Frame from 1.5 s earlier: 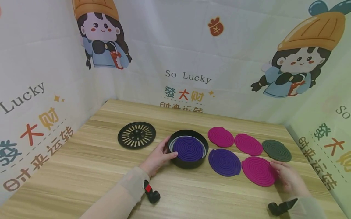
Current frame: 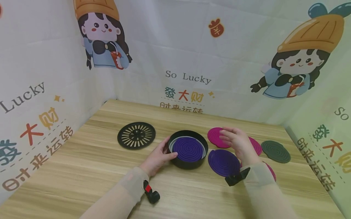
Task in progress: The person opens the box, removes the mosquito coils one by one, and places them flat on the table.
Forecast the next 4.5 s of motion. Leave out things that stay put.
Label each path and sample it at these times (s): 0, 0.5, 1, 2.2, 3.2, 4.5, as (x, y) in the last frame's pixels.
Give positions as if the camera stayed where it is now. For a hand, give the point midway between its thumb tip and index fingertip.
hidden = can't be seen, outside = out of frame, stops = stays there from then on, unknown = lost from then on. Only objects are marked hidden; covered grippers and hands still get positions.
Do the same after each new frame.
right hand: (215, 128) (196, 128) (191, 131) (189, 134) stops

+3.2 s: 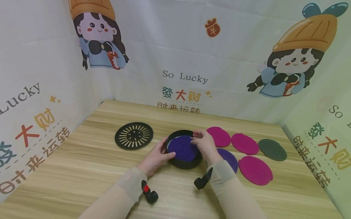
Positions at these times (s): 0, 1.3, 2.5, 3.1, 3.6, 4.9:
purple mosquito coil: (183, 148) (183, 148) (182, 147) (182, 147) (182, 147) (200, 137)
right hand: (187, 134) (187, 137) (184, 137) (185, 136) (183, 137) (202, 131)

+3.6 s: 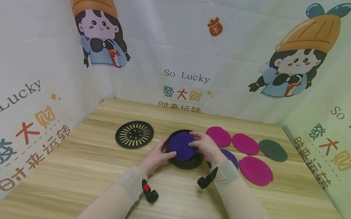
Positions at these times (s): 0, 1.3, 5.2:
purple mosquito coil: (183, 147) (201, 137) (289, 177)
right hand: (184, 136) (203, 130) (287, 159)

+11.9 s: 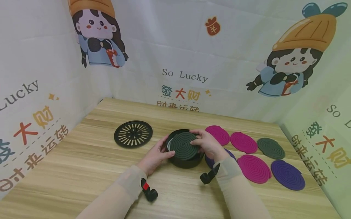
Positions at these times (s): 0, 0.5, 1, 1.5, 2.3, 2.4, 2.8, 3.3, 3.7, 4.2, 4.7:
dark green mosquito coil: (184, 146) (186, 144) (191, 140) (211, 145) (230, 165) (233, 170) (241, 185) (243, 193) (242, 196) stops
right hand: (185, 135) (188, 133) (194, 132) (212, 137) (229, 156) (231, 159) (238, 170) (238, 175) (237, 174) (243, 172) (233, 150)

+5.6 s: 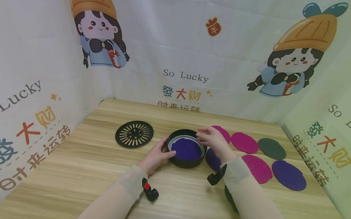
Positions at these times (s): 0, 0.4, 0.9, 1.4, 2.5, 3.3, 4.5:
right hand: (193, 130) (187, 133) (185, 135) (184, 135) (185, 133) (186, 131) (183, 134)

